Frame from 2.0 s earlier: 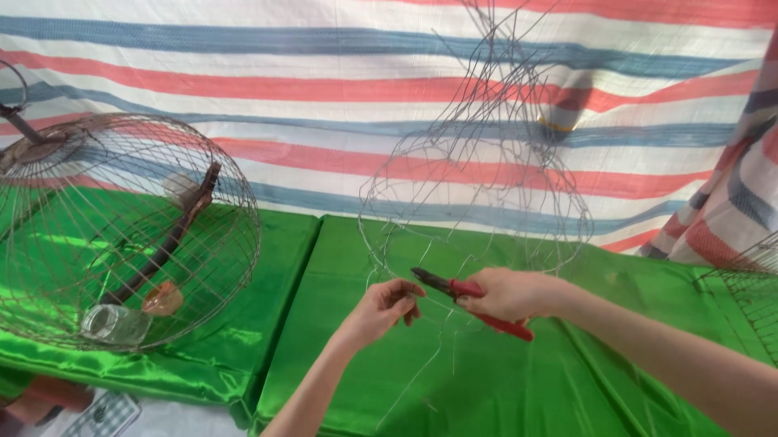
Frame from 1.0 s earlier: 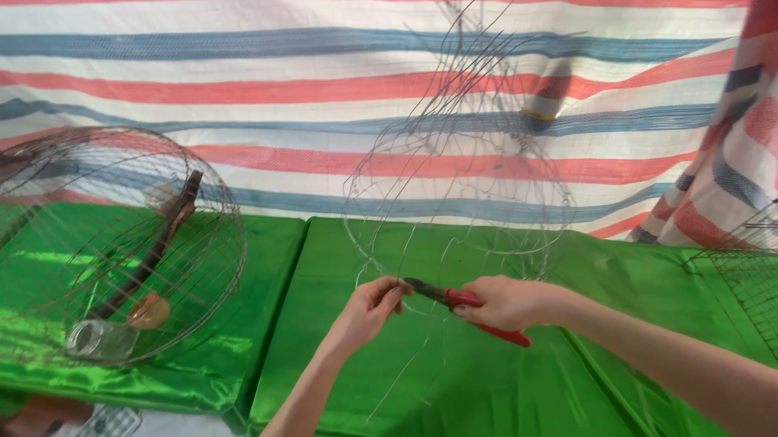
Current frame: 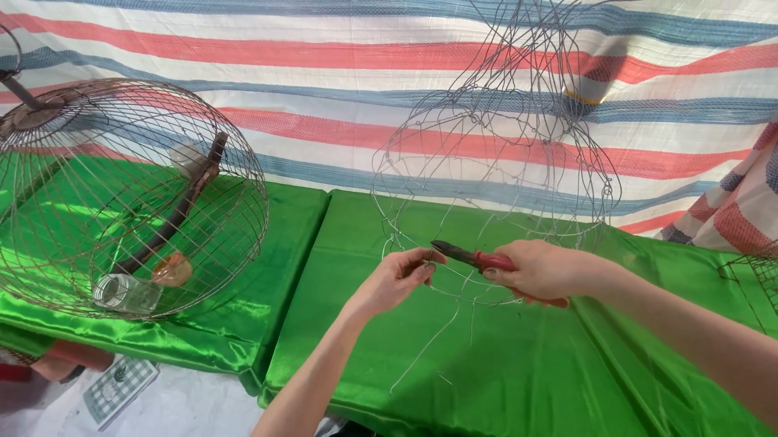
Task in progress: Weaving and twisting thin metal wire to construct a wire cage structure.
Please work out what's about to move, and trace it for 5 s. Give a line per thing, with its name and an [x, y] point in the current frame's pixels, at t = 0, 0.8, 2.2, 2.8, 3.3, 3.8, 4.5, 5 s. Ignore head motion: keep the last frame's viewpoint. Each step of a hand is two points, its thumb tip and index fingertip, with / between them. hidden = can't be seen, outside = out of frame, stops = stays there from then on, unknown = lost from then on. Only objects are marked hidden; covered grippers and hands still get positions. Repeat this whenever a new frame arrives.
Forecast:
red-handled pliers: [494, 262] [484, 255] [677, 313] [677, 320] [677, 328] stops
left hand: [430, 272]/[445, 263] [417, 263]/[417, 237] [420, 262]/[424, 255] stops
right hand: [493, 277]/[501, 288] [483, 268]/[494, 278] [663, 308]/[684, 307] [636, 281]/[646, 249] [471, 239]/[470, 210] [506, 237]/[468, 215] [507, 241]/[467, 217] [494, 243]/[480, 213]

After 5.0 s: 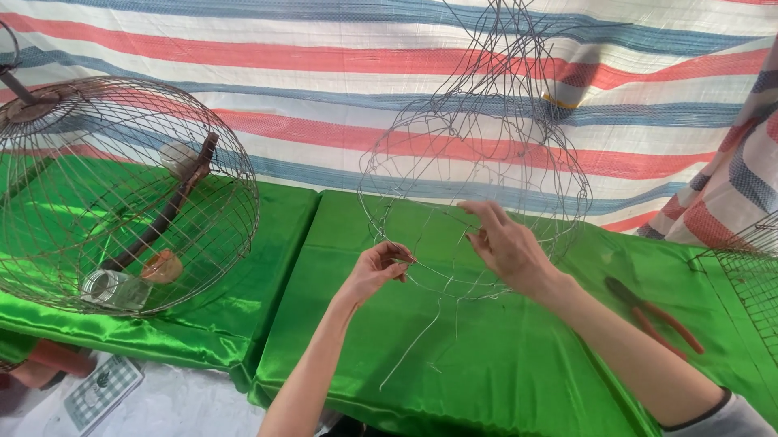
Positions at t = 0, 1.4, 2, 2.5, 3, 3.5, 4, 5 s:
unfinished silver wire cage: [475, 172] [475, 174] [473, 170] [473, 170] [476, 173] [474, 171] [472, 171] [492, 158]
left hand: [407, 268]/[408, 253] [410, 264]/[408, 251] [393, 243]/[403, 247] [397, 245]/[402, 245] [401, 256]/[408, 255] [408, 254]/[409, 257] [406, 258]/[406, 258] [417, 254]/[419, 252]
right hand: [477, 237]/[463, 209] [497, 293]/[479, 278] [431, 277]/[410, 246] [435, 276]/[407, 249] [410, 270]/[417, 258] [414, 266]/[413, 256] [411, 268]/[408, 268] [457, 238]/[448, 240]

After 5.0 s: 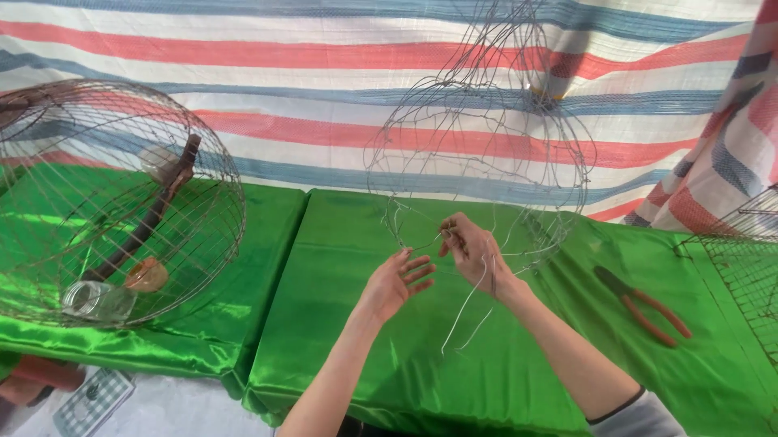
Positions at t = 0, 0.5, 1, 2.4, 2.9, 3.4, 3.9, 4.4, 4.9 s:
unfinished silver wire cage: [480, 153] [483, 157] [481, 155] [485, 153] [482, 155] [481, 158] [478, 160] [474, 168] [475, 169]
left hand: [409, 251]/[410, 250] [412, 252]/[423, 247] [417, 264]/[425, 265] [415, 242]/[419, 229] [410, 223]/[413, 234] [399, 218]/[412, 234] [397, 221]/[409, 237] [393, 249]/[406, 260] [393, 251]/[407, 262]
right hand: [448, 235]/[439, 237] [456, 235]/[450, 237] [455, 238]/[449, 241] [454, 237]/[450, 240] [438, 273]/[448, 237] [539, 297]/[531, 285] [491, 279]/[482, 270] [487, 291]/[477, 285] [487, 292]/[477, 286]

